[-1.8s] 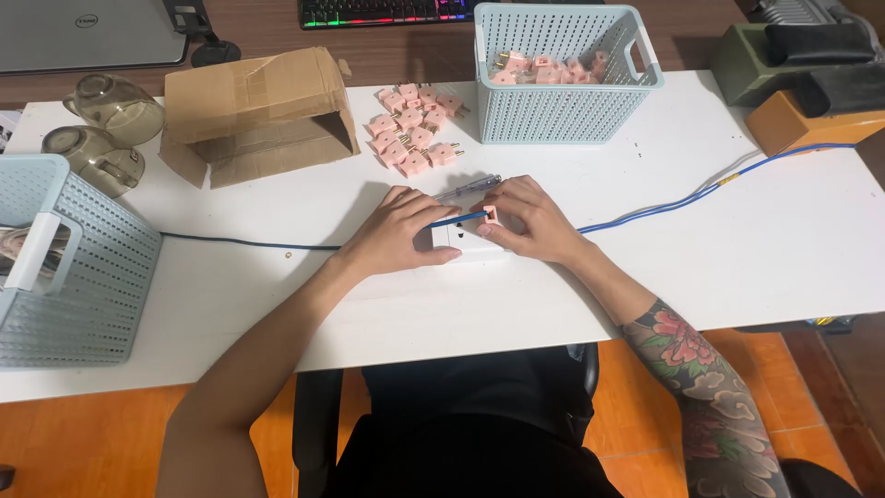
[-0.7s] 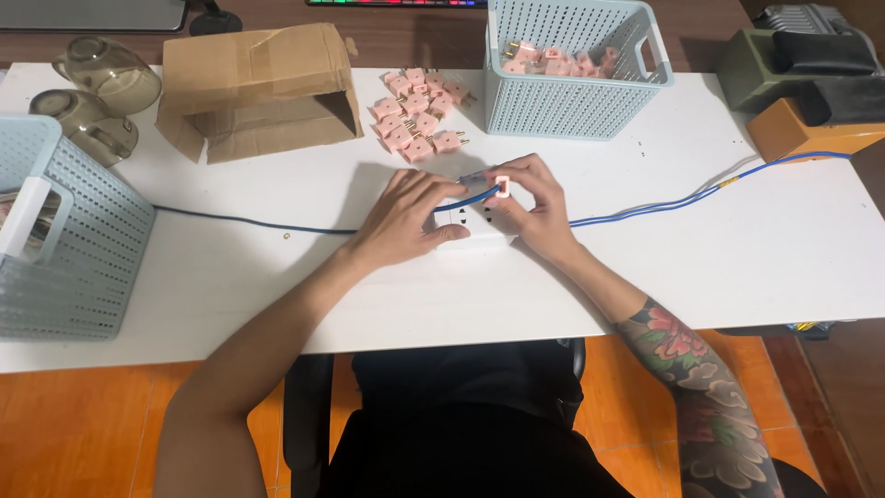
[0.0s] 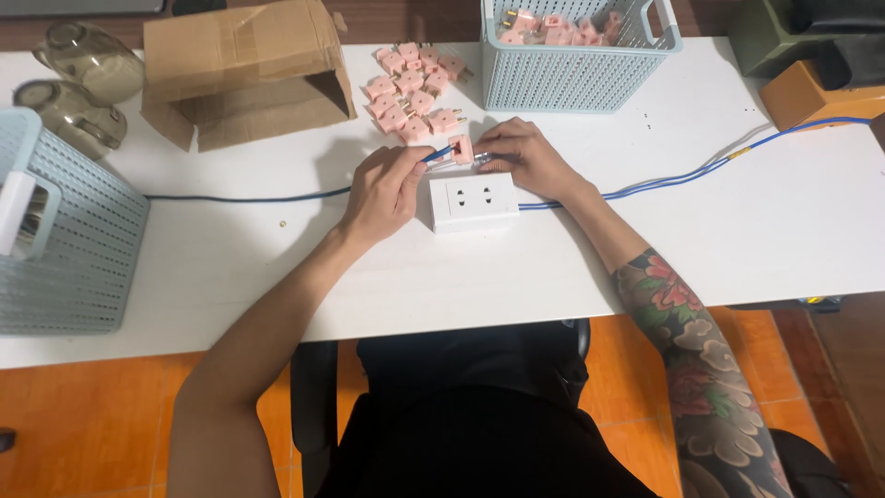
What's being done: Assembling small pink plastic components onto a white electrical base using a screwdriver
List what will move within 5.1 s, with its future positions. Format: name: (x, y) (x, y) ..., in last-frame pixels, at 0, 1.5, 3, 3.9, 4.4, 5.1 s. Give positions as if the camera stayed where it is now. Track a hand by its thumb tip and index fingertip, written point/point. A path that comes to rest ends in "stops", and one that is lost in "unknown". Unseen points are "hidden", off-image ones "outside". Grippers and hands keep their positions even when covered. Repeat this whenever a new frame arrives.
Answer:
pink plug with blue cable: (460, 149) (463, 162) (444, 172) (453, 184) (455, 192) (453, 198)
clear-handled screwdriver: (477, 158) (498, 157) (475, 180) (478, 138) (522, 99) (497, 149)
left hand: (421, 163)/(435, 156) (420, 168)/(444, 164) (417, 177)/(445, 162) (450, 195)/(460, 176) (453, 203)/(462, 174) (454, 211)/(458, 186)
right hand: (475, 168)/(470, 147) (463, 161)/(451, 154) (455, 183)/(457, 174) (493, 151)/(477, 138) (504, 100)/(514, 88) (491, 152)/(495, 118)

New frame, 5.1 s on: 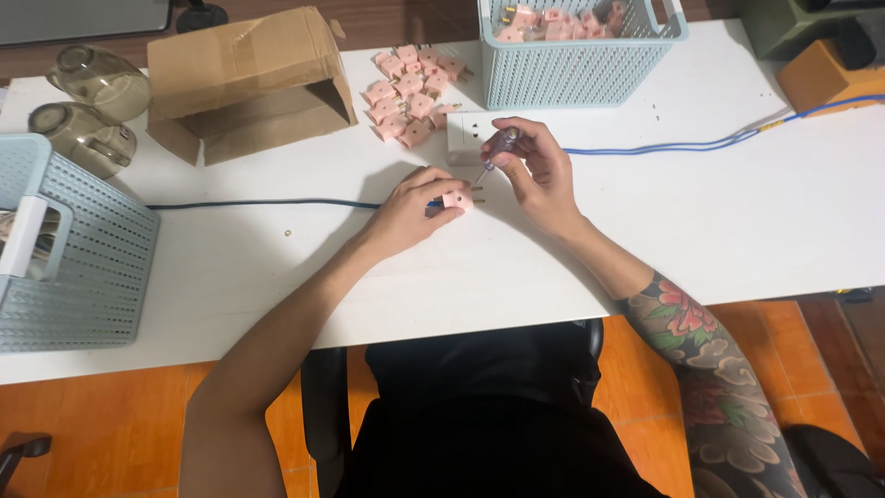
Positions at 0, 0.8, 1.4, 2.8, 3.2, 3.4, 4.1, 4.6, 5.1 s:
clear-handled screwdriver: (498, 151) (478, 171) stops
right hand: (493, 154)/(495, 120) (473, 176)/(473, 148) (471, 179)/(463, 154) (465, 180)/(466, 148) (466, 180)/(469, 149) (471, 179)/(474, 147) (470, 187)/(472, 160) (466, 186)/(466, 157) (466, 181)/(461, 149)

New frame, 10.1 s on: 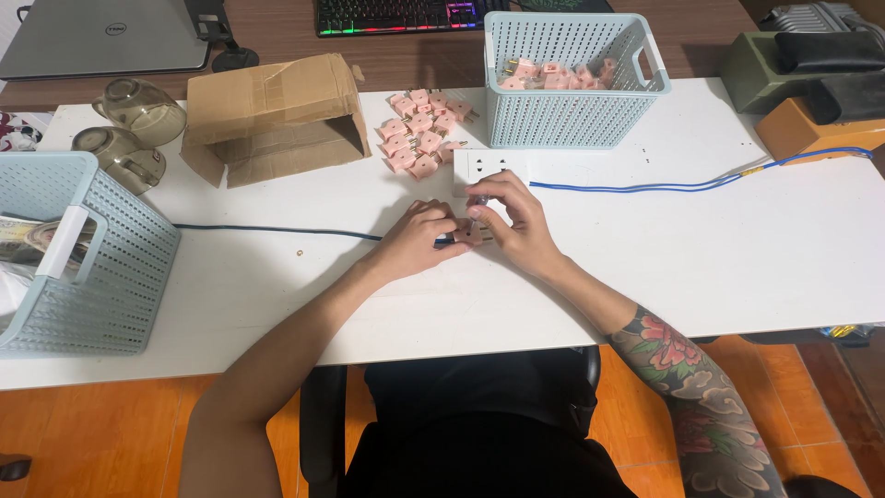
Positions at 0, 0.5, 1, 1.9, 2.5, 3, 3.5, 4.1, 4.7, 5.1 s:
pink plug with blue cable: (469, 235) (469, 236) (468, 235) (468, 238) (466, 238) (465, 230) (447, 205) (432, 191) (435, 195) (441, 202)
clear-handled screwdriver: (478, 206) (481, 204) (477, 206) (496, 195) (526, 164) (529, 166) (522, 203) (504, 239) (502, 229) (505, 222)
left hand: (469, 251)/(466, 232) (470, 251)/(464, 233) (470, 250)/(465, 230) (454, 280)/(464, 221) (459, 259)/(470, 234) (457, 222)/(469, 214) (436, 199)/(444, 191) (412, 180)/(422, 177) (415, 182)/(426, 179) (428, 192)/(436, 185)
right hand: (476, 207)/(468, 186) (483, 204)/(472, 182) (479, 207)/(467, 183) (499, 192)/(496, 169) (530, 166)/(516, 141) (527, 163)/(515, 137) (492, 197)/(483, 191) (480, 246)/(462, 244) (477, 227)/(458, 214) (479, 221)/(470, 212)

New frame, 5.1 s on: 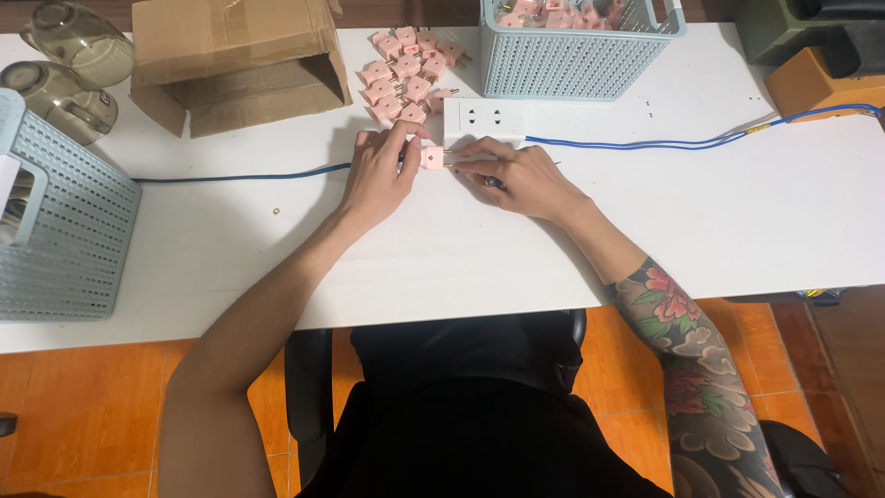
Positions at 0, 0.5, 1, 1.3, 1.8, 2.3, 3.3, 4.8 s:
pink plug with blue cable: (433, 158) (447, 178) (447, 195) (447, 195) (445, 196) (447, 197) stops
clear-handled screwdriver: (501, 180) (491, 186) (487, 195) (486, 193) (533, 157) (534, 164) (476, 154) (489, 140)
pink plug cover: hidden (447, 176) (447, 194) (447, 194) (487, 156) (497, 165) hidden hidden
left hand: (418, 145)/(427, 138) (433, 163)/(444, 157) (445, 209)/(451, 173) (448, 211)/(453, 164) (445, 213)/(453, 165) (451, 208)/(451, 190) (451, 208)/(449, 192) (448, 203)/(452, 201)
right hand: (473, 178)/(463, 169) (447, 196)/(451, 167) (454, 211)/(457, 187) (452, 209)/(455, 186) (491, 175)/(497, 154) (501, 179)/(507, 161) (467, 166)/(461, 132) (484, 149)/(491, 110)

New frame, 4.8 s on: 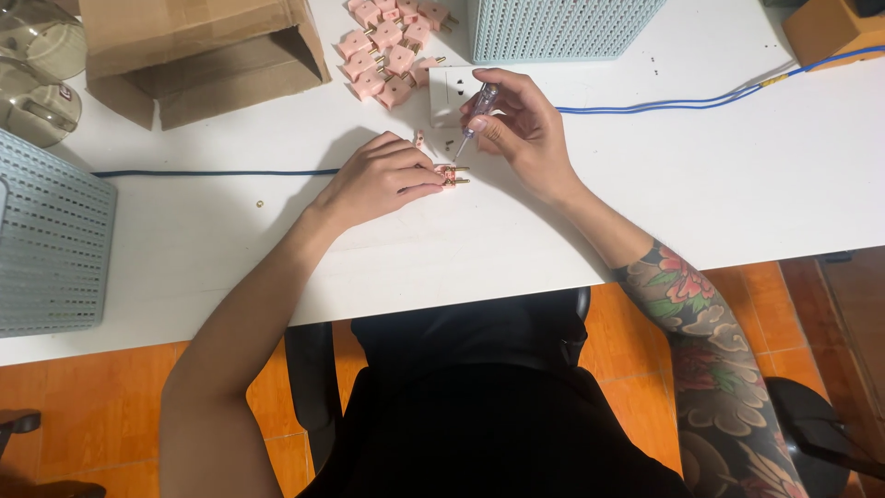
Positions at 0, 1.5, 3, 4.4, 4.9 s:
clear-handled screwdriver: (480, 112) (456, 127) (456, 135) (463, 144) (463, 145)
right hand: (474, 123)/(480, 78) (451, 127)/(444, 97) (454, 135)/(441, 104) (453, 151)/(450, 115) (455, 155)/(450, 119)

